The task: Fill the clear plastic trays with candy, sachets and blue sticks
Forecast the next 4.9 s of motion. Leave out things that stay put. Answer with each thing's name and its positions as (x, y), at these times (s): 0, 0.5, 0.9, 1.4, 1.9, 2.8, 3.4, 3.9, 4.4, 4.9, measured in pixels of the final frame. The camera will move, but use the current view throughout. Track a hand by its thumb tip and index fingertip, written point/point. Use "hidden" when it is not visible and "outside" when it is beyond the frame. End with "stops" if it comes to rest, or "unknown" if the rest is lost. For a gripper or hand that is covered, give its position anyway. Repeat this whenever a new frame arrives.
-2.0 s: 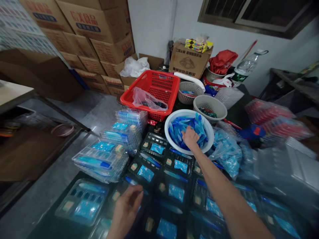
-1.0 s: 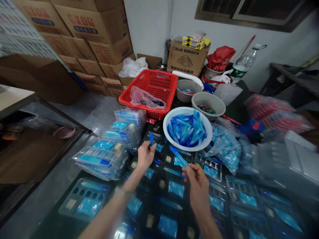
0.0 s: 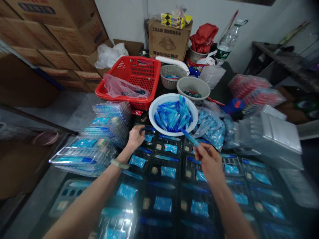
blue pen-like stick: (191, 139) (197, 163) (201, 163) (201, 163) (201, 163) hidden hidden hidden hidden hidden
clear filled plastic tray: (72, 197) (72, 197) (72, 197) (72, 197) (72, 197) (72, 197) (72, 197) (72, 197) (72, 197) (86, 203)
left hand: (145, 131)/(145, 127) (103, 219)/(102, 207) outside/(108, 230) outside/(108, 227) (144, 221)/(146, 216) (143, 223)/(148, 222) unknown
right hand: (199, 147)/(197, 145) (194, 167)/(193, 159) (177, 225)/(173, 216) (191, 224)/(186, 216) (172, 236)/(166, 229) (161, 225)/(154, 217) outside outside outside outside

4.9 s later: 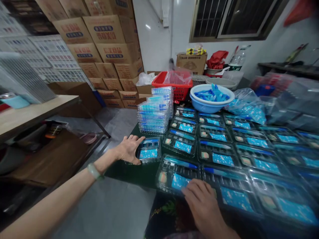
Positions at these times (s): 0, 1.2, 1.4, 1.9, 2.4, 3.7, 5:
clear filled plastic tray: (147, 150) (173, 170) (155, 162) (139, 141) stops
clear filled plastic tray: (177, 176) (174, 183) (157, 174) hidden hidden hidden hidden
clear filled plastic tray: (180, 143) (180, 143) (180, 143) (180, 143) (184, 146) (217, 185) (224, 166)
clear filled plastic tray: (229, 191) (229, 191) (229, 191) (229, 191) (229, 191) (221, 203) hidden
clear filled plastic tray: (217, 154) (217, 154) (217, 154) (217, 154) (217, 154) (217, 154) (220, 181)
left hand: (141, 163)/(146, 138) (164, 182)/(175, 151) (146, 173)/(157, 145) (160, 152)/(165, 136) (184, 156)/(187, 135) (220, 212)/(220, 164) (228, 186)/(231, 148)
right hand: (190, 195)/(182, 192) (232, 209)/(227, 202) (232, 211)/(226, 205) (221, 202)/(213, 198) (246, 213)/(237, 206) (270, 206)/(260, 187) (269, 199)/(266, 179)

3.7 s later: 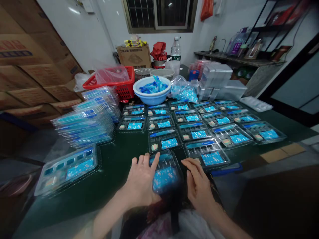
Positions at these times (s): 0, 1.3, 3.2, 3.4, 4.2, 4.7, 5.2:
clear filled plastic tray: (162, 173) (164, 153) hidden (104, 162) (129, 160) (131, 163) (132, 164)
clear filled plastic tray: (164, 141) (168, 166) hidden hidden hidden hidden hidden
clear filled plastic tray: (132, 124) (132, 124) (130, 140) (143, 153) (132, 177) hidden hidden
clear filled plastic tray: (160, 123) (160, 123) (160, 123) (160, 123) (160, 123) (158, 124) (151, 124)
left hand: (160, 198)/(158, 154) (164, 171)/(164, 136) unknown
right hand: (189, 172)/(182, 160) (185, 168)/(182, 153) (133, 147)/(133, 148) (141, 169)/(138, 171) (146, 156)/(149, 156) (160, 131)/(160, 131) (153, 136)/(152, 139)

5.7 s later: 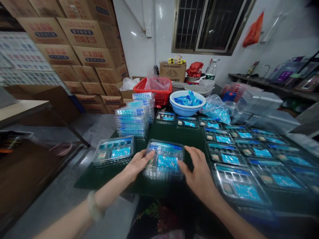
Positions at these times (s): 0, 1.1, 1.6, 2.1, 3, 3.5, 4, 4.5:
clear filled plastic tray: (164, 158) (116, 141) (116, 140) stops
clear filled plastic tray: (166, 117) (166, 117) (166, 117) (164, 126) (170, 141) (180, 142) (177, 159) (177, 167)
clear filled plastic tray: (187, 122) (187, 122) (187, 122) (187, 122) (182, 135) (181, 151) (177, 170) hidden
left hand: (157, 150)/(157, 151) (106, 134)/(107, 139) unknown
right hand: (179, 162)/(182, 151) (128, 139)/(133, 135) (160, 126)/(162, 121) (168, 135)/(165, 132) (188, 141)/(185, 142) (194, 142)/(193, 142) (190, 151)/(186, 150) (190, 163)/(188, 164)

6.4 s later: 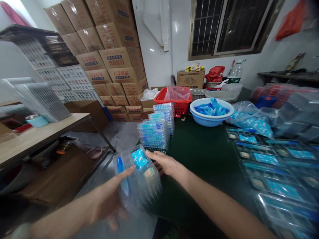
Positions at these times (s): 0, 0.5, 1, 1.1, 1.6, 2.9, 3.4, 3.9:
clear filled plastic tray: (137, 169) (139, 153) (140, 138) stops
clear filled plastic tray: hidden hidden (315, 229) (305, 223) (226, 197) (232, 167) (260, 166) (245, 173)
clear filled plastic tray: (274, 183) (274, 183) (274, 183) (274, 183) (270, 173) (224, 179) hidden hidden
clear filled plastic tray: (259, 155) (259, 155) (259, 155) (259, 155) (259, 155) (257, 160) (265, 179) hidden
right hand: (149, 153)/(151, 154) (174, 140)/(173, 146) outside/(316, 233) outside/(305, 237) (295, 215)/(277, 192) (276, 182)/(260, 170) (299, 162)/(287, 154) (249, 145)/(249, 141)

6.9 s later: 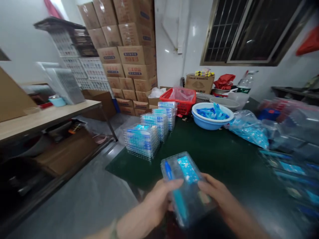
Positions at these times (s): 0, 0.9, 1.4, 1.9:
clear filled plastic tray: (187, 186) (125, 158) (124, 164) hidden
right hand: (200, 181)/(193, 176) (134, 182)/(132, 165) (136, 188)/(136, 166) outside

